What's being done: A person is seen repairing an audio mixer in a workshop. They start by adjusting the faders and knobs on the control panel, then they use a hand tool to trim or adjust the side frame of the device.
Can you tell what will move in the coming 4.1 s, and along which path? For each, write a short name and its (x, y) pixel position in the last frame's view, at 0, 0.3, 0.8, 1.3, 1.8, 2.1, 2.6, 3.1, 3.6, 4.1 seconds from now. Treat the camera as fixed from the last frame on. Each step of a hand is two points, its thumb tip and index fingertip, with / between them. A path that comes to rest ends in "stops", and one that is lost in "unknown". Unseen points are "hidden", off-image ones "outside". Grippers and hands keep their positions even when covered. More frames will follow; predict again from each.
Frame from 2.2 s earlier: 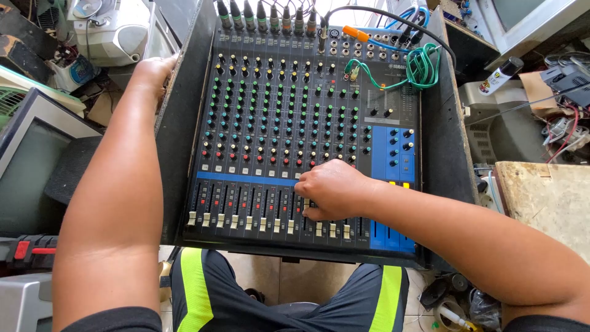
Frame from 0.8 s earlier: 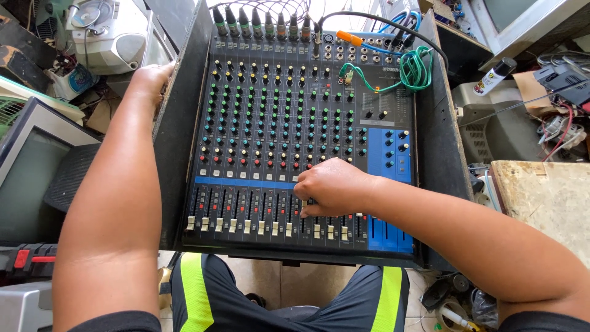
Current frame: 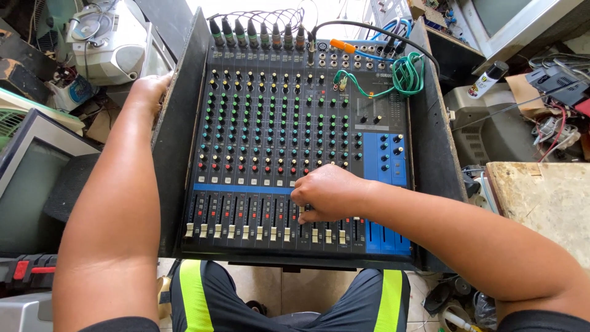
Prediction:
left hand: (173, 73)/(168, 82) (173, 73)/(169, 82) (172, 73)/(169, 84) (174, 74)/(171, 85) (170, 87)/(161, 87) (175, 73)/(174, 88) stops
right hand: (302, 221)/(311, 206) (302, 228)/(308, 211) (300, 221)/(308, 213) (301, 224)/(307, 216) (301, 222)/(309, 213) (300, 220)/(306, 212) (301, 221)/(309, 217) stops

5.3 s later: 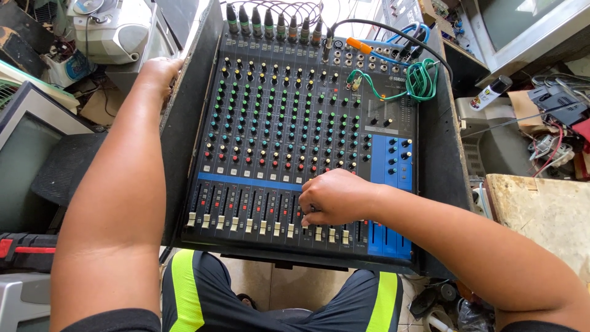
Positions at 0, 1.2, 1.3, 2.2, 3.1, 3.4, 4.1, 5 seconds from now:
black and blue audio mixer in case: (309, 131) (308, 130) (308, 131) (309, 131) (313, 141) (314, 138) (311, 134) (309, 113)
left hand: (183, 59)/(175, 62) (184, 57)/(176, 64) (184, 58)/(178, 66) (185, 58)/(177, 66) (187, 59)/(179, 70) (181, 51)/(187, 66) (205, 67)/(194, 56) (203, 67)/(200, 60)
right hand: (304, 226)/(313, 216) (306, 232)/(313, 215) (306, 232)/(315, 215) (307, 233)/(317, 215) (318, 158)/(333, 153) (425, 69)/(440, 47) (441, 105)/(458, 80) (444, 117)/(457, 94)

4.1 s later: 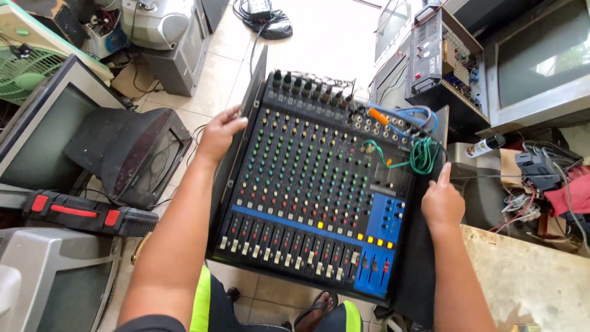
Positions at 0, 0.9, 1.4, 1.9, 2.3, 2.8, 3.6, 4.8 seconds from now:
black and blue audio mixer in case: (323, 189) (325, 173) (323, 192) (324, 184) (325, 180) (330, 166) (333, 175) (328, 172)
left hand: (247, 122)/(237, 105) (245, 122)/(242, 110) (341, 79)/(345, 68) (349, 97)/(353, 89) (337, 72)/(341, 55) (274, 70)/(262, 66) (270, 79)/(260, 74) (251, 114)/(235, 107)

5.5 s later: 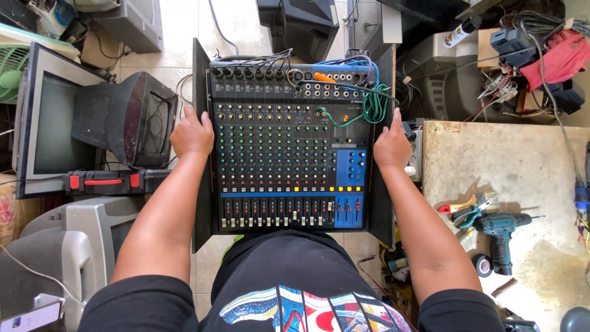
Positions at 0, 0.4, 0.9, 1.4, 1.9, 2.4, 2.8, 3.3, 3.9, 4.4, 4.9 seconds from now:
right hand: (386, 130)/(398, 109) (385, 130)/(397, 109) (385, 130)/(398, 109) (383, 130)/(395, 109) (387, 129)/(401, 109) (299, 225)/(298, 209) (299, 224)/(298, 215) (298, 220)/(295, 209) (298, 216)/(295, 208) stops

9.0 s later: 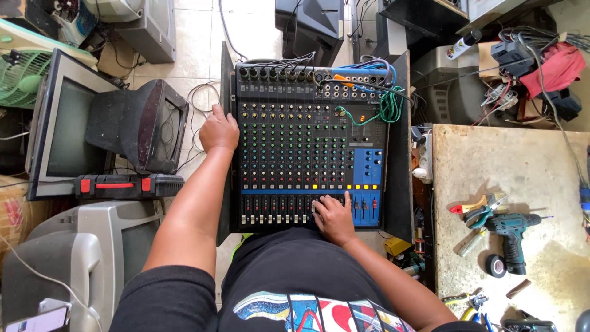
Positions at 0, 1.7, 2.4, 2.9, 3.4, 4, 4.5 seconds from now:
right hand: (313, 213)/(313, 203) (413, 88)/(411, 86) (411, 88)/(412, 86) (408, 125)/(421, 120) (401, 130)/(401, 140) stops

